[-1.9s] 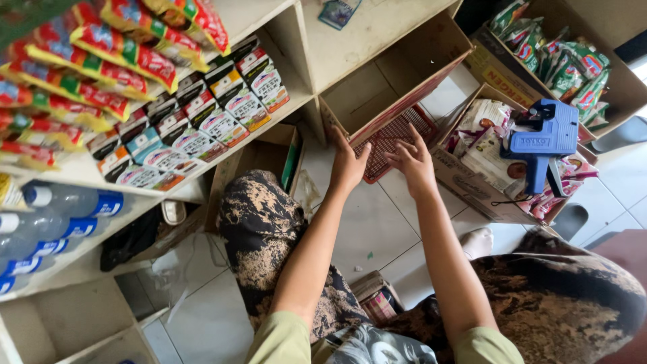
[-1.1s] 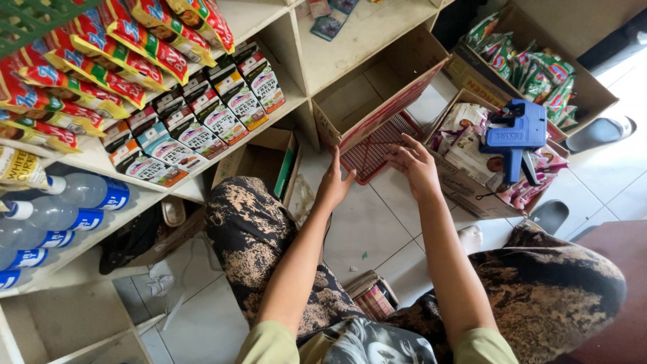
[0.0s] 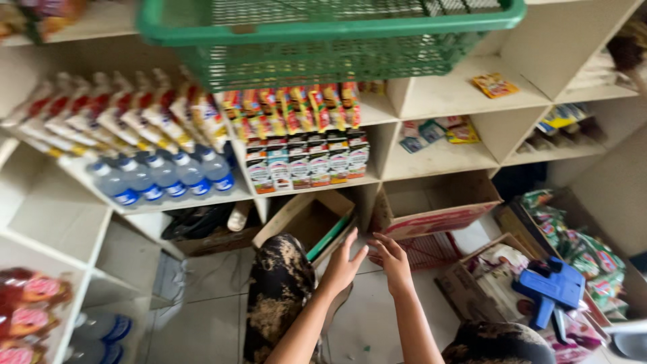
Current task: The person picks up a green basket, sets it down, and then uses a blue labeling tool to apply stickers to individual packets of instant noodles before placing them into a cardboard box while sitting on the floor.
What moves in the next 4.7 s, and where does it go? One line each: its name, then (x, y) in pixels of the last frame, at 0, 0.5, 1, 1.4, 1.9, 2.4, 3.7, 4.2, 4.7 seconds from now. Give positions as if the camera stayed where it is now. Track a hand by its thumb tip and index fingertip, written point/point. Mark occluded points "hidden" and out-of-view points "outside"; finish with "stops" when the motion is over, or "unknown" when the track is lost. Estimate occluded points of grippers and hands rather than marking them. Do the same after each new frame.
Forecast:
green plastic basket: (329, 35) (329, 35) (343, 38) (346, 36) (340, 30) (355, 79) (475, 347) (427, 351) (424, 355)
left hand: (368, 248)/(356, 225) (314, 167)/(292, 112) (244, 13)/outside (237, 40)/(226, 14) (232, 54)/(212, 16) (240, 112)/(231, 81) (410, 273)/(408, 261) (389, 287)/(386, 281) (379, 307)/(389, 292)
right hand: (379, 243)/(375, 233) (367, 148)/(390, 111) (447, 36)/outside (463, 36)/outside (468, 44)/outside (499, 82)/(512, 34) outside outside outside

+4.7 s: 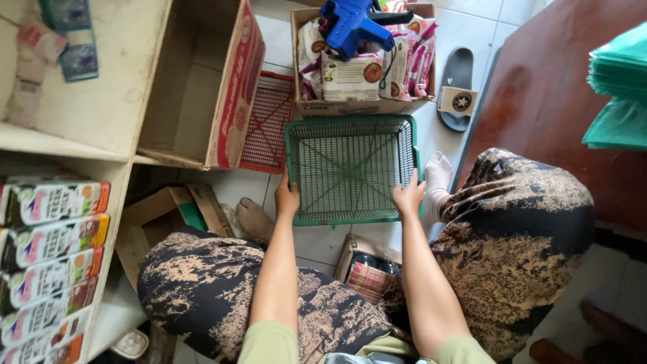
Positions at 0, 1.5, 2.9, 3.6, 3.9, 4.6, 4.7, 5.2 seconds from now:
blue price label gun: (354, 24) (354, 24) (455, 94) (458, 44) (455, 32) (471, 43) (462, 44) (447, 58)
pink and white noodle packet: (352, 77) (352, 77) (352, 77) (352, 77) (352, 77) (349, 65) (350, 92) (378, 131)
left hand: (293, 183)/(284, 164) (333, 159)/(333, 122) (353, 130)/(343, 92) (337, 115)/(323, 84) (341, 71)/(317, 43) (329, 92)/(318, 52) (324, 110)/(326, 81) (363, 156)/(369, 139)
right hand: (399, 178)/(422, 156) (386, 85)/(402, 51) (421, 153)/(415, 129) (422, 109)/(421, 117) (427, 115)/(435, 127) (431, 96)/(432, 110) (423, 101)/(425, 113) (419, 105)/(412, 116)

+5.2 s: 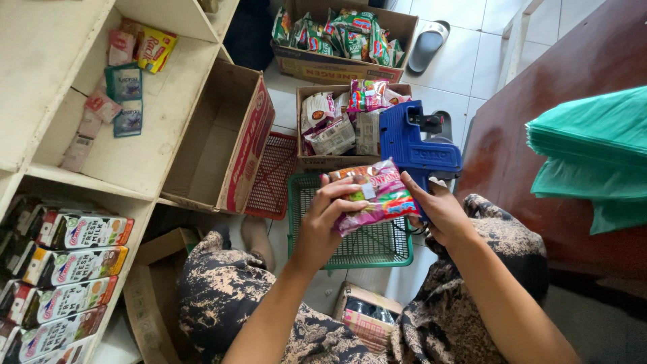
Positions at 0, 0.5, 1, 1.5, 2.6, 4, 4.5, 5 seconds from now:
blue price label gun: (418, 147) (425, 138) (433, 147) (409, 144) (437, 130) (404, 157) (350, 191) (399, 152)
pink and white noodle packet: (371, 195) (385, 200) (372, 184) (393, 208) (347, 173) (309, 156) (294, 163) (320, 221)
left hand: (357, 216)/(362, 202) (368, 221)/(385, 200) (369, 210)/(371, 177) (384, 230)/(374, 186) (326, 185)/(325, 178) (299, 165)/(287, 160) (290, 170)/(278, 166) (316, 221)/(300, 216)
right hand: (405, 175)/(401, 183) (409, 182)/(408, 175) (408, 179)/(408, 185) (401, 192)/(405, 183) (404, 183)/(416, 183) (398, 201)/(408, 213) (366, 231)/(369, 227) (403, 196)/(414, 199)

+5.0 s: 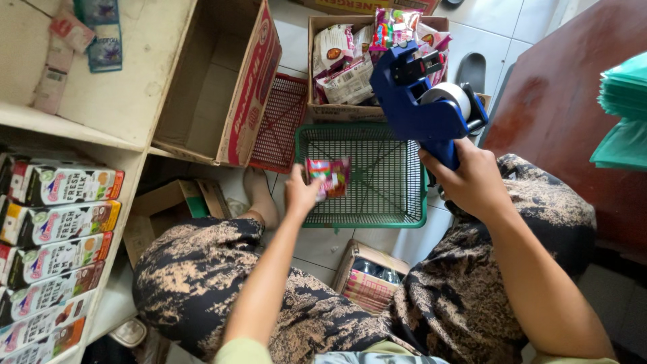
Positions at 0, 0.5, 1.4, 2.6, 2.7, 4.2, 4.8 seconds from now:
blue price label gun: (425, 101) (495, 62) (478, 64) (471, 65) (476, 63) (373, 137) (425, 88)
pink and white noodle packet: (346, 83) (346, 83) (360, 72) (405, 141) (410, 138) (295, 98) (339, 185)
left hand: (323, 177)/(306, 171) (341, 145)/(329, 132) (332, 104)/(334, 81) (381, 160)/(357, 117) (369, 148)/(339, 102) (282, 108)/(270, 101) (331, 179)/(321, 170)
right hand: (423, 154)/(434, 158) (466, 119)/(469, 126) (460, 108)/(453, 122) (444, 127)/(441, 120) (445, 128)/(444, 121) (385, 184)/(392, 192) (422, 136)/(428, 150)

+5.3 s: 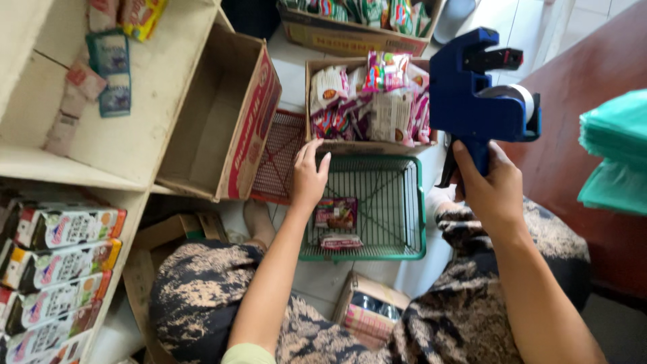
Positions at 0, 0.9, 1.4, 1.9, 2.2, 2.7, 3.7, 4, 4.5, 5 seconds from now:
blue price label gun: (480, 96) (437, 124) (443, 147) (412, 183) (412, 178) (422, 171) (410, 198) (364, 205) (402, 194) (412, 189)
pink and white noodle packet: (329, 87) (334, 72) (361, 159) (348, 199) (353, 203) (366, 220) (335, 179) (332, 169) (329, 184) (344, 201)
left hand: (327, 156)/(319, 143) (313, 68)/(317, 75) (306, 137)/(324, 125) (307, 166)/(324, 167) (315, 174)/(331, 178) (332, 187)/(348, 190) (324, 189)/(315, 172) (326, 182)/(315, 167) (322, 189)/(309, 172) (347, 212)/(338, 196)
right hand: (457, 145)/(459, 158) (425, 161)/(424, 175) (426, 187)/(426, 198) (401, 217)/(401, 221) (393, 214)/(396, 216) (401, 208)/(402, 201) (400, 240)/(404, 238) (365, 249)/(373, 251) (394, 236)/(397, 236) (402, 226)/(406, 224)

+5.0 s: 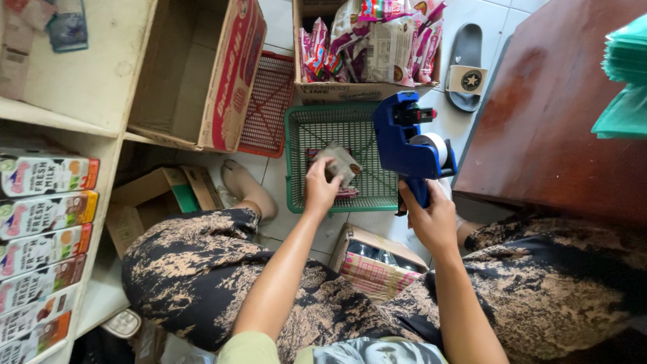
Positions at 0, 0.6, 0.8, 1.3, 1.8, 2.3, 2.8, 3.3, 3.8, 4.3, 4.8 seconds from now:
blue price label gun: (411, 145) (444, 131) (446, 125) (465, 124) (449, 124) (419, 130) (434, 125) (447, 125) (409, 167) (370, 165) (363, 169)
pink and white noodle packet: (339, 165) (353, 166) (353, 166) (353, 166) (353, 166) (353, 166) (353, 166) (353, 166) (353, 166) hidden hidden
pink and white noodle packet: (388, 52) (388, 52) (388, 52) (376, 49) (366, 148) (354, 153) (370, 175) (329, 133) (326, 125) (329, 127) (309, 123)
left hand: (342, 176)/(332, 159) (356, 97)/(350, 77) (404, 67)/(374, 32) (379, 80)/(355, 38) (333, 152)/(335, 130) (325, 151)/(334, 134) (352, 154)/(356, 139) (298, 121)/(304, 116) (306, 117)/(305, 113) (319, 126)/(317, 122) (292, 123)/(295, 121)
right hand: (401, 184)/(405, 183) (429, 161)/(423, 171) (431, 159)/(425, 169) (447, 153)/(437, 166) (423, 166)/(422, 171) (402, 172)/(400, 171) (399, 176)/(407, 166) (415, 173)/(420, 161) (392, 211)/(394, 204) (367, 210)/(371, 215) (363, 216)/(363, 213)

